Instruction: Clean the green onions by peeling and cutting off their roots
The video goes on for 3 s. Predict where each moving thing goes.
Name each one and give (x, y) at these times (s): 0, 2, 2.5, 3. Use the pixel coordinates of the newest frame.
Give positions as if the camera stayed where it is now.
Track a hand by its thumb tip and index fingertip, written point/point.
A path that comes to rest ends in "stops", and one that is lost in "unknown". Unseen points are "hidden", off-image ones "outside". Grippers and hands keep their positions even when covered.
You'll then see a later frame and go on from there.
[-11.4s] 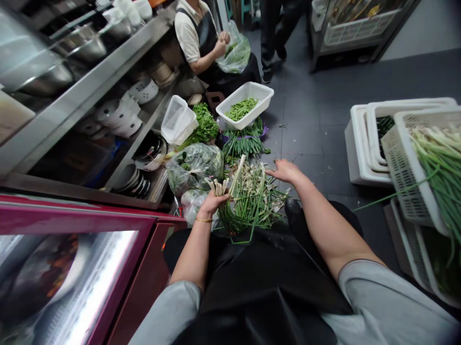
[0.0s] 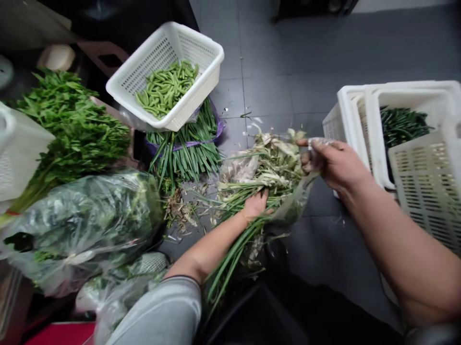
clear plastic bag of green onion trimmings: (265, 182) (204, 154) (230, 159) (230, 159)
loose onion peels and stalk scraps: (184, 211) (184, 211) (184, 211) (171, 222)
right hand: (309, 143)/(299, 147) (205, 146)/(217, 157) (252, 235)/(250, 242) (190, 212)/(191, 210)

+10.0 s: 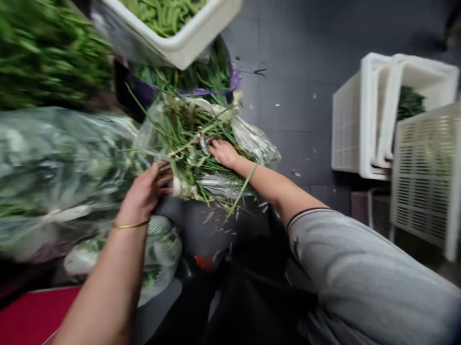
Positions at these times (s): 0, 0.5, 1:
clear plastic bag of green onion trimmings: (205, 149) (201, 145) (196, 149)
left hand: (158, 165)/(164, 165) (163, 161)/(157, 166) (102, 126)/(111, 135)
right hand: (211, 150)/(209, 147) (201, 178)/(202, 170) (217, 213)/(211, 211)

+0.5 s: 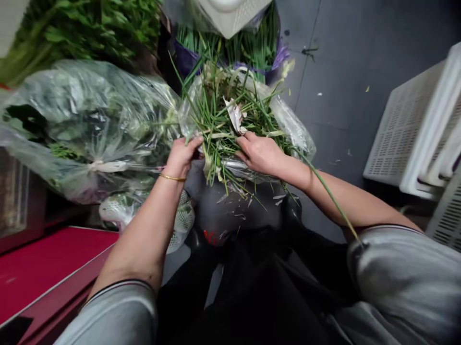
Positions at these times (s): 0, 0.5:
left hand: (202, 135)/(195, 139) (166, 85)/(174, 95)
right hand: (236, 158)/(236, 151) (236, 198)/(230, 194)

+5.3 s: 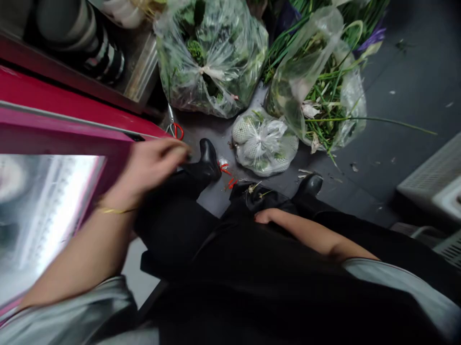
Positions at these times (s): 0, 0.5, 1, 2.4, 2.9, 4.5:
handful of red chili peppers: (227, 172) (231, 184) (228, 177) (319, 110) stops
single red chili pepper: hidden hidden hidden (232, 174) (237, 170) (272, 166)
left hand: (185, 163)/(192, 157) (238, 180)/(226, 163) (224, 177)/(228, 174) (229, 178)/(223, 170) (239, 172)/(240, 171) (279, 163)/(276, 161)

